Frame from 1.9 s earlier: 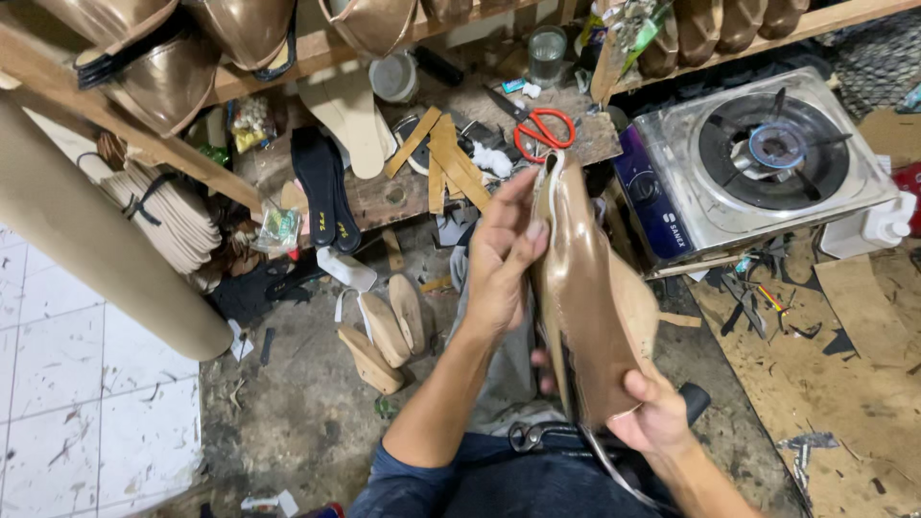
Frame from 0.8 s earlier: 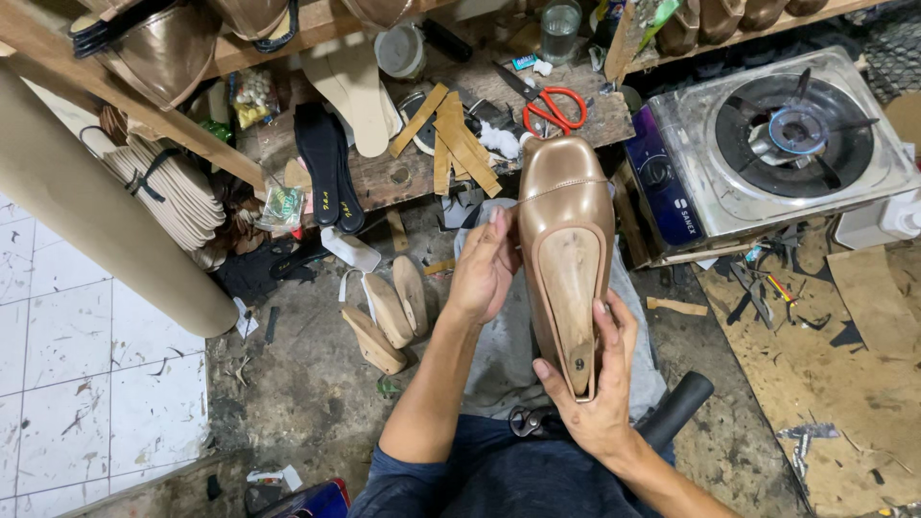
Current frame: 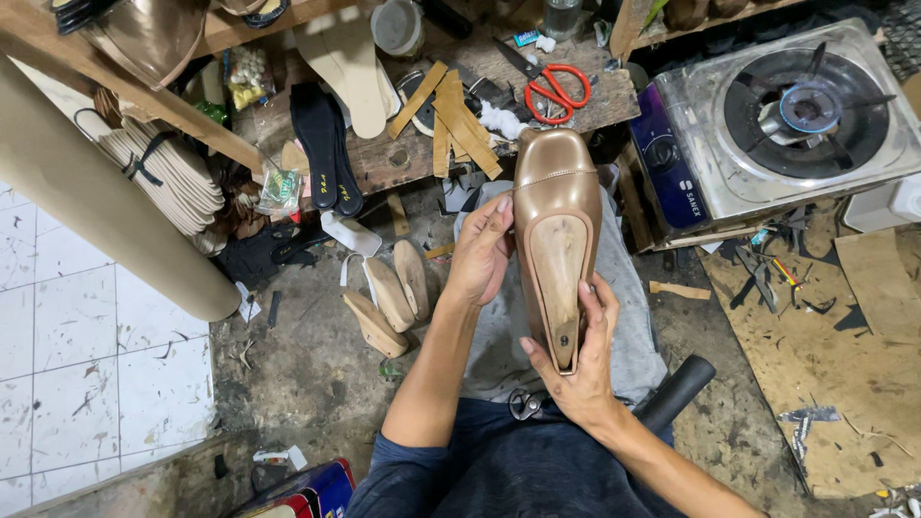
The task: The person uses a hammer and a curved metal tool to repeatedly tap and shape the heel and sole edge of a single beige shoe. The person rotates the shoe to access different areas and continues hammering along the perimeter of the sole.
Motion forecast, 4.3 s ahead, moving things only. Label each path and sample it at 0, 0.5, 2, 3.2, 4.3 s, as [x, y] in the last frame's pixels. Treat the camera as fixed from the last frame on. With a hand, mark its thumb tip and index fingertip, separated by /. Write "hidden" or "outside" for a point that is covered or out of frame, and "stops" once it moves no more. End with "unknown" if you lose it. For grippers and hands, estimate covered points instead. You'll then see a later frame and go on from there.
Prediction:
bronze-beige shoe on a wooden last: [557, 245] [556, 247] [523, 215] [519, 205] [519, 221]
left hand: [504, 204]/[530, 188] [504, 209]/[530, 193] [475, 198]/[549, 191] [464, 201]/[514, 185] [507, 185]/[501, 151]
right hand: [527, 341]/[585, 281] [525, 343]/[582, 285] [637, 354]/[641, 286] [576, 333]/[619, 279] [537, 431]/[548, 415]

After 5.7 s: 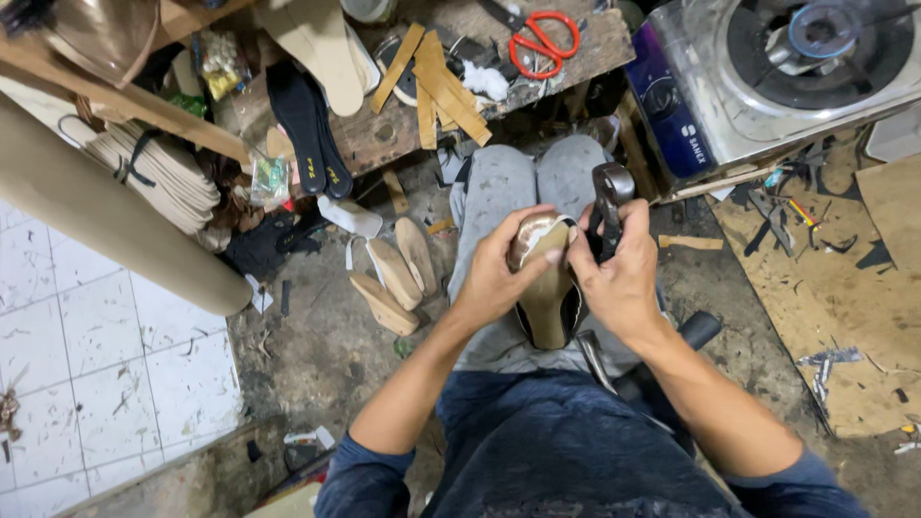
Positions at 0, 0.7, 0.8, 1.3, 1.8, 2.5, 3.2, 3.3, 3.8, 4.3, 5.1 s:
bronze-beige shoe on a wooden last: [547, 281] [526, 193] [527, 198] [523, 170] [523, 179] [519, 185] [514, 181] [516, 180] [525, 204] [518, 199] [516, 199]
metal lasting pincers with black handles: [609, 213] [610, 242] [615, 246] [560, 216] [585, 178] [552, 170] [552, 182] [554, 186] [552, 189] [545, 203] [536, 220]
left hand: [555, 254]/[552, 209] [534, 205]/[536, 155] [538, 206]/[541, 157] [527, 179]/[527, 118] [539, 184]/[529, 139] [531, 177]/[518, 134] [533, 190]/[514, 132] [516, 194]/[520, 128] [498, 193]/[500, 115] [497, 200]/[496, 116] [504, 193]/[497, 120]
right hand: [570, 232]/[599, 223] [604, 261]/[582, 261] [603, 250]/[582, 256] [548, 213]/[543, 217] [582, 228]/[597, 216] [601, 224]/[591, 184] [593, 212]/[597, 183] [587, 211]/[593, 183] [606, 220]/[591, 185] [611, 238]/[585, 207] [559, 237]/[556, 214]

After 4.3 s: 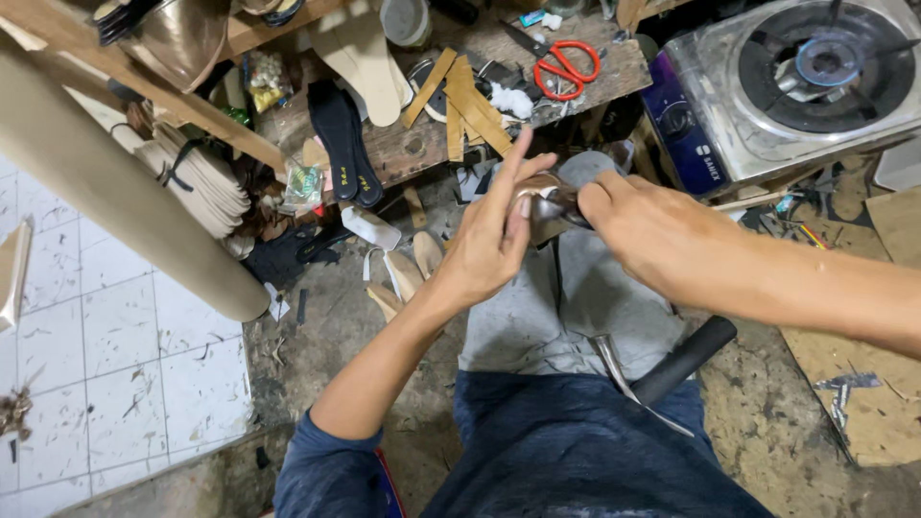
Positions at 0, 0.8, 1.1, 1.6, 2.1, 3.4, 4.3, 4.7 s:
bronze-beige shoe on a wooden last: [541, 204] [538, 206] [543, 207] [521, 208] [541, 215] [532, 217] stops
metal lasting pincers with black handles: [567, 207] [556, 226] [567, 244] [546, 211] [584, 258] [543, 260] [545, 259] [534, 268]
left hand: [520, 205]/[523, 127] [526, 200]/[523, 132] [514, 213]/[509, 136] [511, 238]/[510, 145] [514, 234]/[508, 151] [514, 234]/[510, 174] [499, 248]/[500, 180] [499, 248]/[491, 186]
right hand: [627, 245]/[603, 215] [576, 245]/[575, 222] [593, 274]/[589, 250] [538, 220]/[558, 199] [613, 287]/[592, 264] [567, 275]/[564, 262] [553, 288]/[569, 278] [533, 288]/[553, 274]

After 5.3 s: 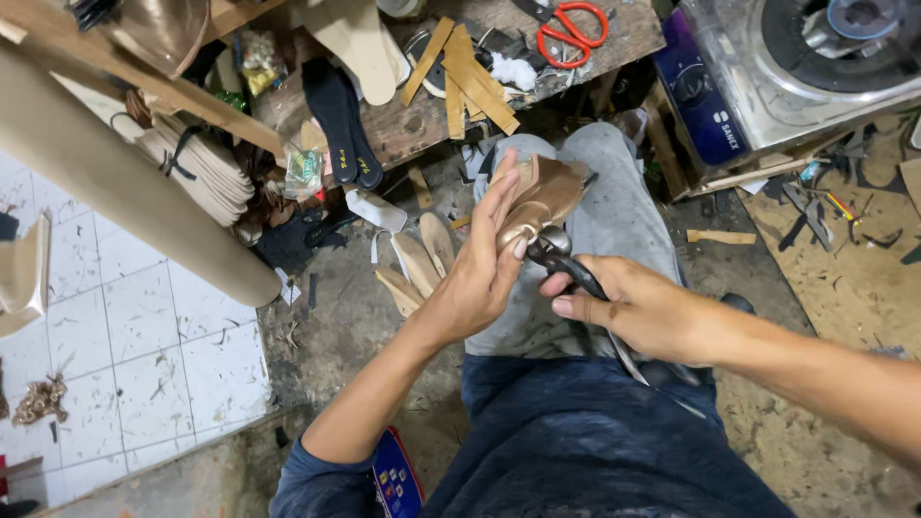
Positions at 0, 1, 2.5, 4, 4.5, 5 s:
bronze-beige shoe on a wooden last: [544, 200] [540, 193] [532, 197] [522, 218] [560, 237] [570, 241]
metal lasting pincers with black handles: [573, 272] [545, 248] [535, 248] [565, 366] stops
cobbler's hammer with curved head and black handle: [672, 368] [672, 368] [672, 368] [672, 368] [721, 391] [707, 237]
left hand: [520, 241]/[514, 171] [506, 221]/[502, 167] [497, 236]/[496, 177] [500, 233]/[528, 180] [586, 196]/[587, 171] [567, 125]/[608, 160]
right hand: [557, 306]/[550, 301] [560, 263]/[558, 244] [573, 269]/[559, 253] [645, 326]/[632, 290] [736, 397]/[716, 367] [673, 265]/[681, 253]

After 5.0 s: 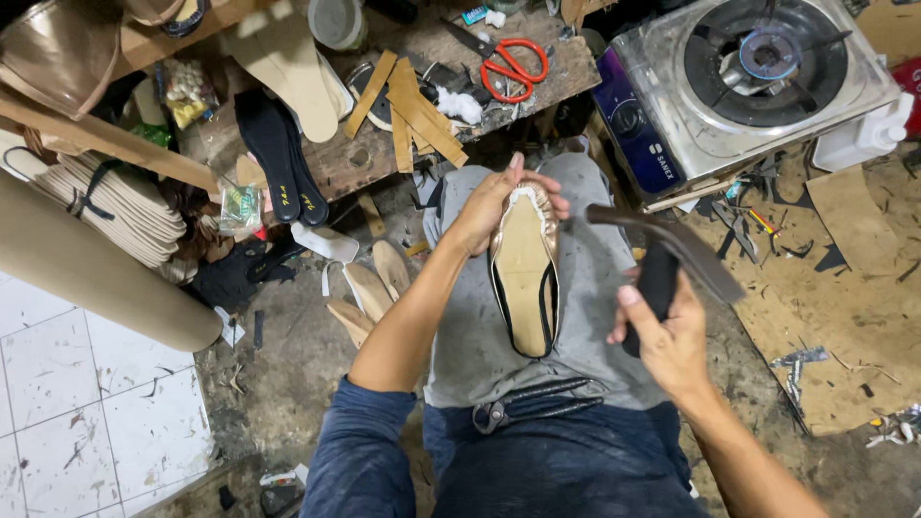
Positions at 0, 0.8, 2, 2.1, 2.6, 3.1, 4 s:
bronze-beige shoe on a wooden last: [525, 269] [524, 277] [530, 279] [528, 281] [528, 281] [529, 281] [511, 301]
cobbler's hammer with curved head and black handle: [658, 273] [631, 275] [619, 273] [576, 251] [598, 273] [725, 331] [659, 260]
left hand: [516, 156]/[556, 188] [515, 159]/[550, 198] [497, 160]/[544, 190] [503, 155]/[545, 184] [497, 164]/[543, 192] [496, 162]/[545, 196] [486, 241]/[490, 233]
right hand: [625, 290]/[631, 277] [596, 286]/[600, 272] [574, 267]/[588, 249] [563, 264]/[581, 249] [588, 276]/[590, 267] [642, 298]/[640, 272] [637, 281]/[622, 283]

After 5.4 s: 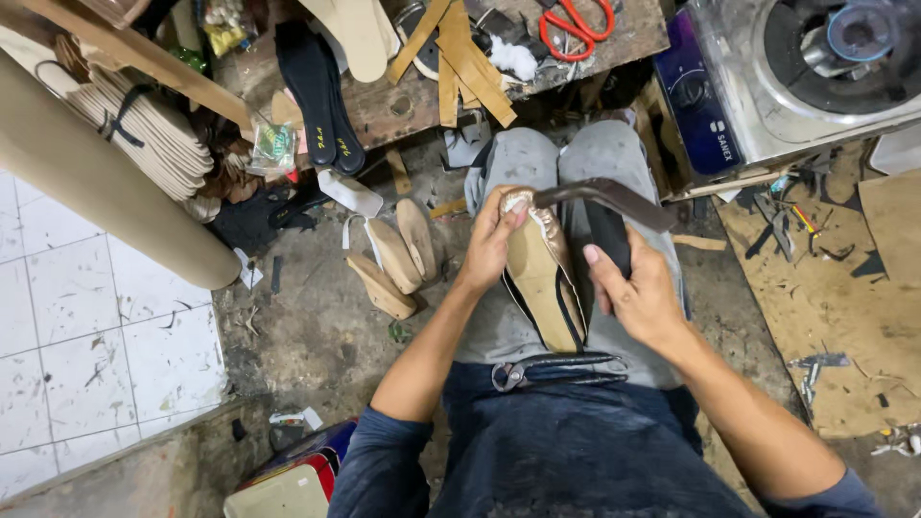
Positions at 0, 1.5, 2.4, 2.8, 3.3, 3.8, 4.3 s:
bronze-beige shoe on a wooden last: [541, 270] [610, 241] [621, 243] [593, 243] [578, 242] stops
cobbler's hammer with curved head and black handle: [607, 230] [697, 352] stops
left hand: [519, 207]/[529, 195] [555, 74]/[618, 111] [565, 112]/[613, 102] [570, 122]/[591, 94] [560, 102]/[598, 99] [557, 109]/[596, 76] [554, 114]/[592, 82]
right hand: [597, 246]/[602, 268] [646, 312]/[637, 262] [669, 308]/[613, 266] [630, 306]/[609, 264] [593, 323]/[602, 285] [603, 319]/[609, 272] [602, 319]/[609, 271]

